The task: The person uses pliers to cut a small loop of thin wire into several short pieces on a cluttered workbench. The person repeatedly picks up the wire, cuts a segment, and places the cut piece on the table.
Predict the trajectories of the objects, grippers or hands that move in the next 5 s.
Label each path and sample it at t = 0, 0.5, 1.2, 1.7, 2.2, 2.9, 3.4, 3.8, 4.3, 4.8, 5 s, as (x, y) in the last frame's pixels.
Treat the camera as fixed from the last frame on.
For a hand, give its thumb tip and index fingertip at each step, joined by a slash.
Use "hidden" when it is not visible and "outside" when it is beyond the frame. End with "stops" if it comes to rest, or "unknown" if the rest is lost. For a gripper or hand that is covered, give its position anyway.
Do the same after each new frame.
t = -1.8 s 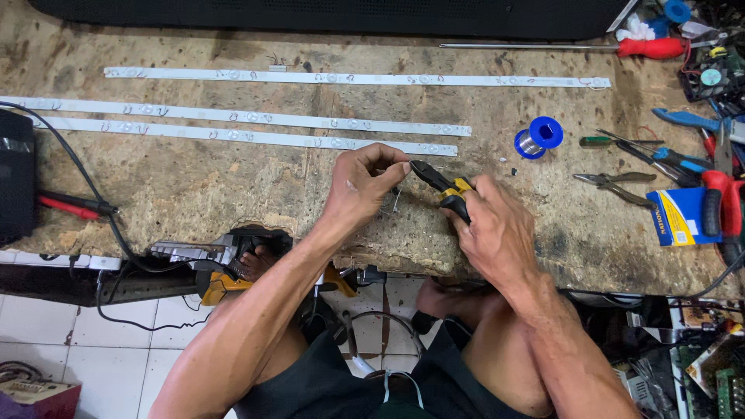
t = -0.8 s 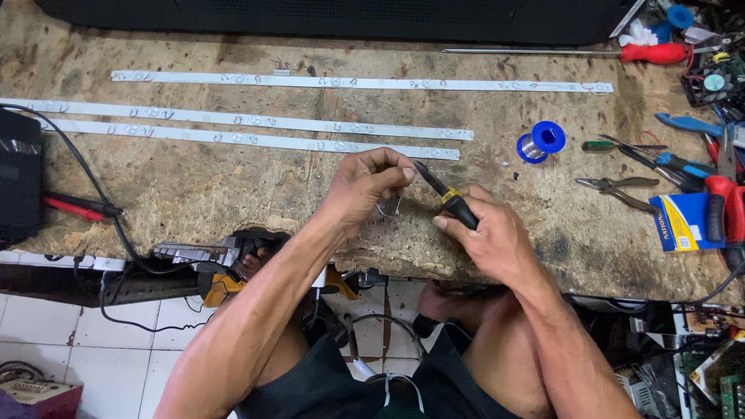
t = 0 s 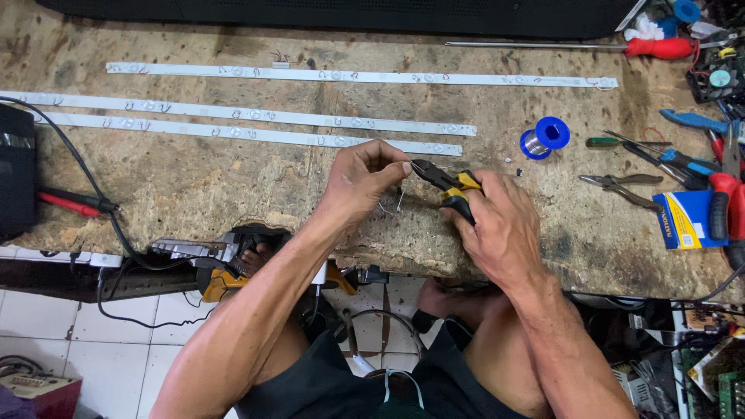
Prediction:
right hand: (443, 206)/(468, 208) (451, 205)/(472, 206) (450, 209)/(470, 207) (458, 213)/(472, 212) (447, 215)/(463, 224) (445, 212)/(460, 213) (454, 208)/(473, 206) (449, 225)/(461, 232) (445, 218)/(462, 235) (443, 212)/(464, 225) (442, 217)/(468, 238)

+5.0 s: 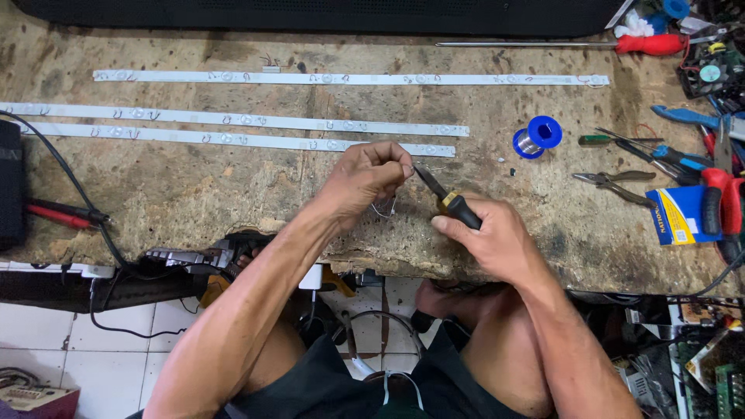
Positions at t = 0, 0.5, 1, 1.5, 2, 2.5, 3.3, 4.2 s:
yellow and black cutting pliers: (451, 200) (484, 184) (513, 174) (524, 177) (531, 183) stops
left hand: (408, 168)/(409, 167) (409, 169)/(409, 166) (404, 159)/(410, 153) (405, 160)/(408, 155) (402, 162)/(397, 159) (405, 164)/(399, 158) (412, 165)/(407, 156) (400, 158)/(398, 149)
right hand: (436, 218)/(463, 239) (465, 202)/(491, 229) (497, 191)/(517, 206) (509, 200)/(533, 202) (491, 181)/(500, 170) (413, 175)/(418, 154) (416, 168)/(414, 163) (517, 144)/(539, 106)

